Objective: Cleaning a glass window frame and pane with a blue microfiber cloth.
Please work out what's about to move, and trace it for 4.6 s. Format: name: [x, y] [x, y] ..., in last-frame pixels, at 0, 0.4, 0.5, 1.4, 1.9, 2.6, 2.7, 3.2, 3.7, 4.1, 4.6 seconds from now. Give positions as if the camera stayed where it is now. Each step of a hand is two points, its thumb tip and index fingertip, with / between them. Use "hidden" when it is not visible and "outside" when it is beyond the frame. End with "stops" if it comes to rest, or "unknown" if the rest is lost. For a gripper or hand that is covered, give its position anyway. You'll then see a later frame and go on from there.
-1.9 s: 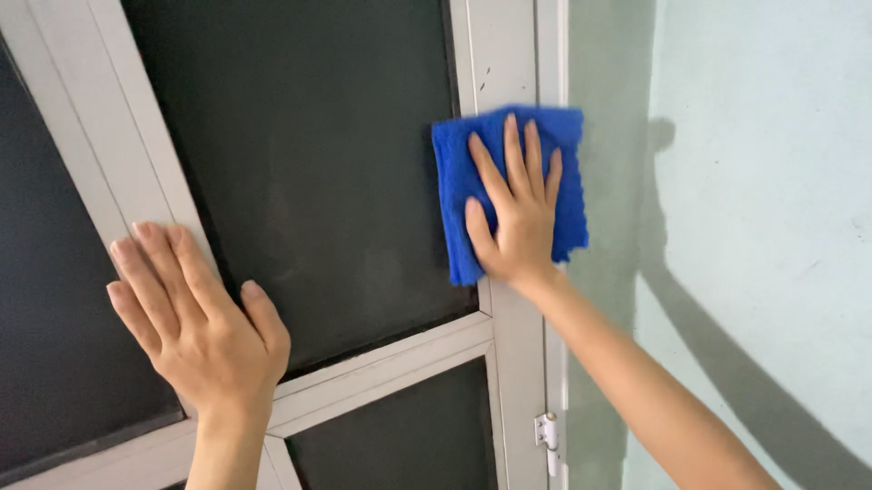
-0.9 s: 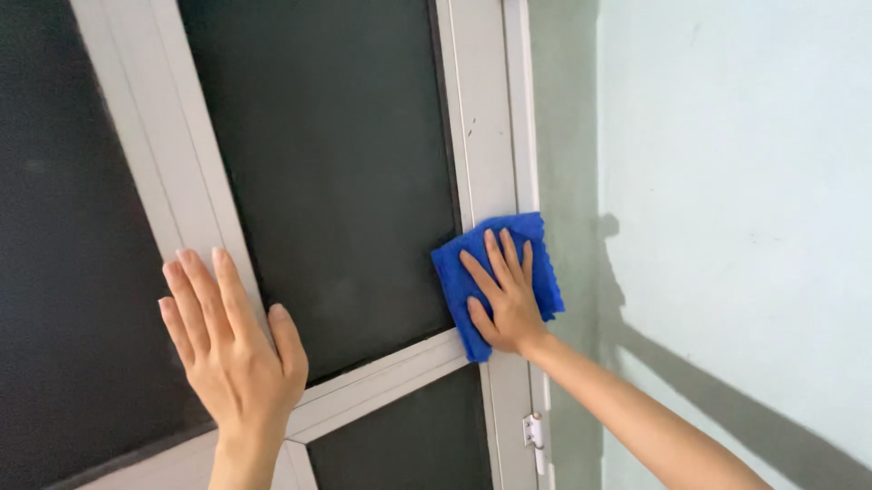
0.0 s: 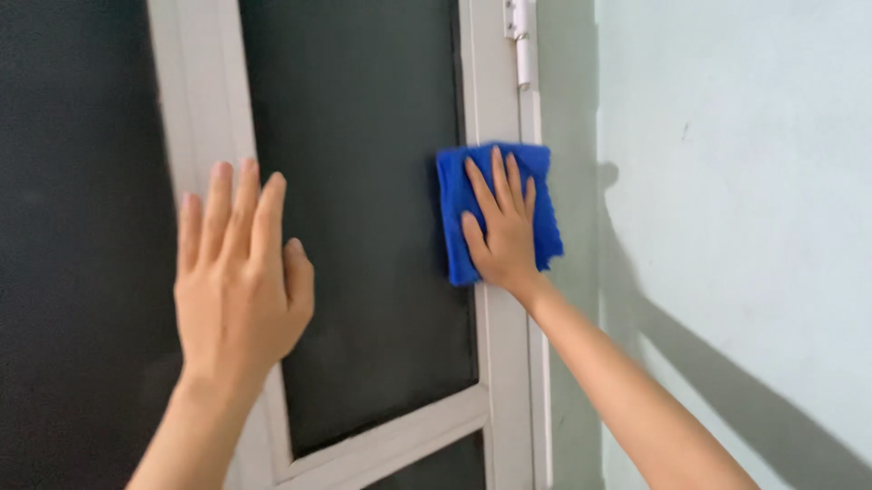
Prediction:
blue microfiber cloth: [499, 211] [499, 250] [499, 235] [487, 121] [492, 121] [496, 218] [490, 183] [511, 236] [530, 320] [541, 326] [532, 392]
left hand: [291, 240]/[278, 177] [242, 186]/[239, 134] [245, 183]/[238, 142] [228, 201]/[252, 156] [228, 193]/[257, 155] [237, 216]/[260, 171] [258, 241]/[265, 195] [268, 289]/[265, 243] [311, 363]/[295, 321] [300, 384]/[286, 342] [301, 365]/[297, 312]
right hand: [464, 212]/[470, 162] [468, 248]/[480, 200] [466, 233]/[479, 183] [451, 103]/[474, 56] [454, 102]/[479, 54] [462, 215]/[477, 169] [458, 176]/[473, 129] [481, 232]/[496, 187] [498, 326]/[508, 279] [510, 334]/[519, 285] [503, 396]/[511, 350]

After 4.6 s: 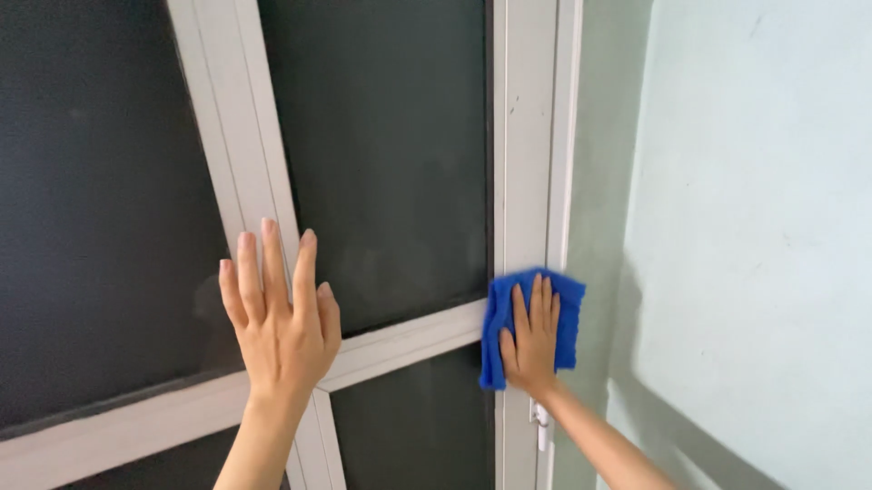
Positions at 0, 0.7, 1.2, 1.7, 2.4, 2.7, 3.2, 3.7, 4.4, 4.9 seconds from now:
blue microfiber cloth: [531, 325] [501, 150] [485, 141] [489, 96] [499, 14] outside outside outside outside outside
left hand: [314, 281]/[309, 236] [302, 225]/[297, 177] [289, 158]/[276, 111] [261, 107]/[232, 51] [269, 96]/[241, 42] [259, 78]/[236, 31] [265, 85]/[234, 41] [267, 81]/[242, 40] [263, 80]/[260, 37] [269, 85]/[247, 37]
right hand: [505, 327]/[517, 287] [469, 145]/[483, 97] [450, 136]/[466, 86] [447, 80]/[474, 24] outside outside outside outside outside outside

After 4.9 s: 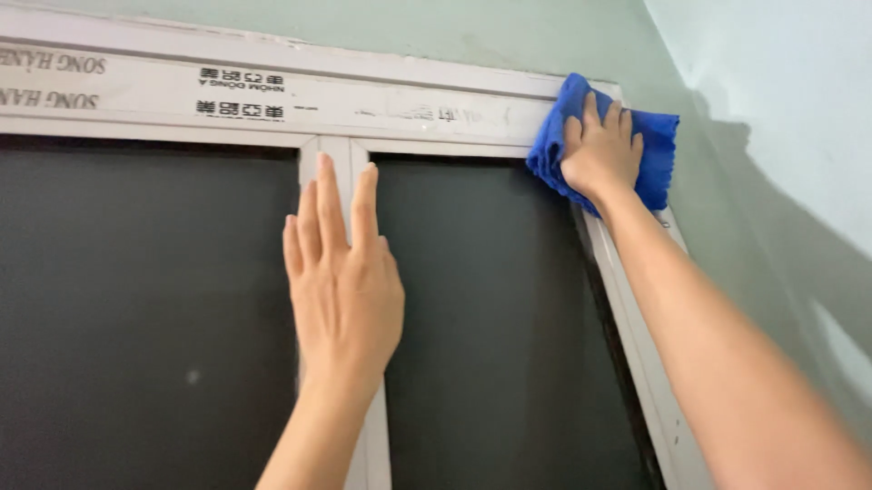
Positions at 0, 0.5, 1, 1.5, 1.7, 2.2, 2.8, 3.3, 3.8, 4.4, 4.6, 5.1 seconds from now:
blue microfiber cloth: [605, 148] [458, 136] [544, 141] [561, 140] [487, 138] [415, 141] [594, 156] [498, 146] [436, 140] [609, 160] [577, 151] [401, 143]
left hand: [377, 236]/[367, 158] [369, 231]/[354, 155] [372, 232]/[343, 151] [378, 226]/[319, 156] [378, 227]/[298, 156] [377, 235]/[302, 166] [368, 226]/[291, 151] [333, 226]/[303, 155] [338, 222]/[303, 156] [359, 221]/[299, 153] [341, 216]/[302, 141] [348, 216]/[312, 152]
right hand: [577, 119]/[593, 94] [408, 122]/[402, 74] [515, 150]/[510, 82] [517, 110]/[525, 79] [438, 114]/[435, 75] [371, 125]/[357, 86] [573, 163]/[577, 99] [456, 121]/[456, 81] [378, 114]/[376, 79] [562, 140]/[586, 99] [541, 117]/[544, 88] [349, 125]/[330, 87]

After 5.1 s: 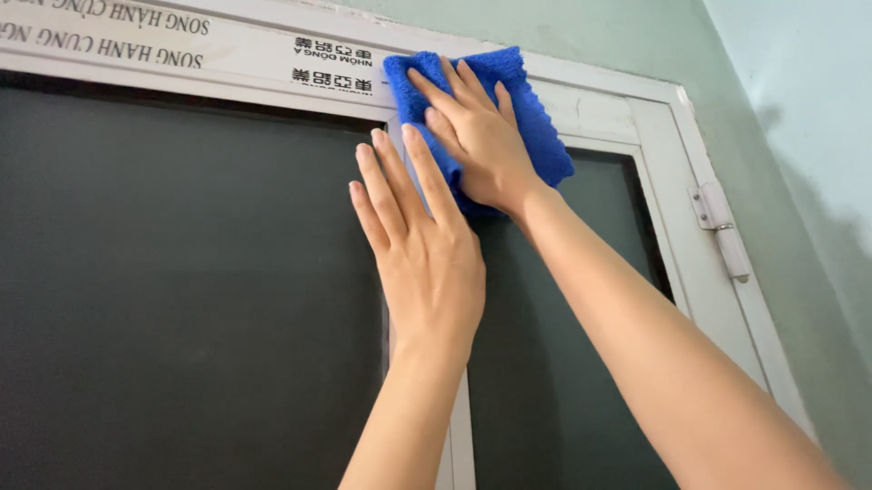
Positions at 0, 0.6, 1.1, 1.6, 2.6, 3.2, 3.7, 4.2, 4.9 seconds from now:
blue microfiber cloth: [477, 131] [670, 145] [555, 136] [525, 132] [499, 124] [662, 156] [556, 150] [472, 229] [487, 153]
left hand: [431, 201]/[409, 136] [427, 204]/[408, 133] [428, 205]/[411, 130] [417, 210]/[405, 128] [420, 191]/[400, 119] [420, 199]/[395, 110] [474, 200]/[407, 122] [432, 263]/[392, 182] [404, 318]/[386, 250]
right hand: [430, 110]/[411, 71] [641, 109]/[647, 84] [535, 140]/[506, 73] [486, 107]/[471, 67] [451, 100]/[437, 63] [637, 164]/[630, 90] [532, 163]/[514, 87] [421, 213]/[415, 166] [442, 121]/[432, 90]

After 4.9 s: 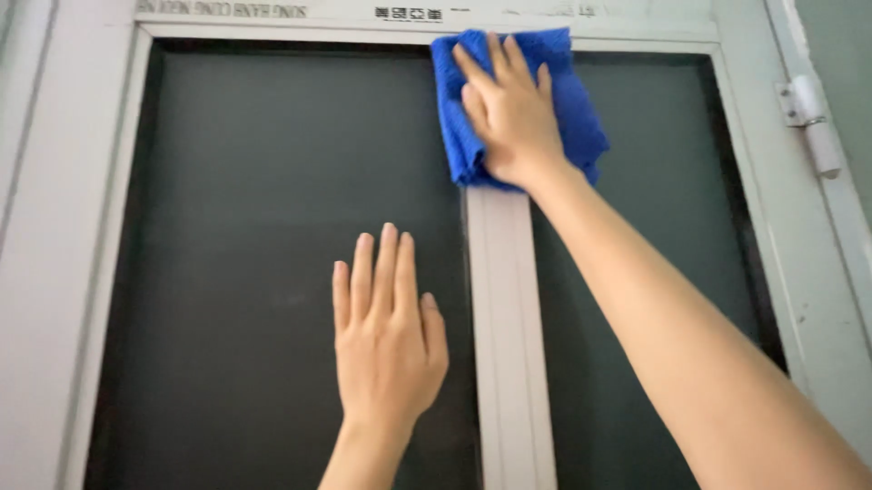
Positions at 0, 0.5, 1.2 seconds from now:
blue microfiber cloth: [516, 110] [520, 169] [513, 129]
right hand: [464, 83]/[454, 44] [458, 163]/[461, 107] [463, 112]/[461, 71]

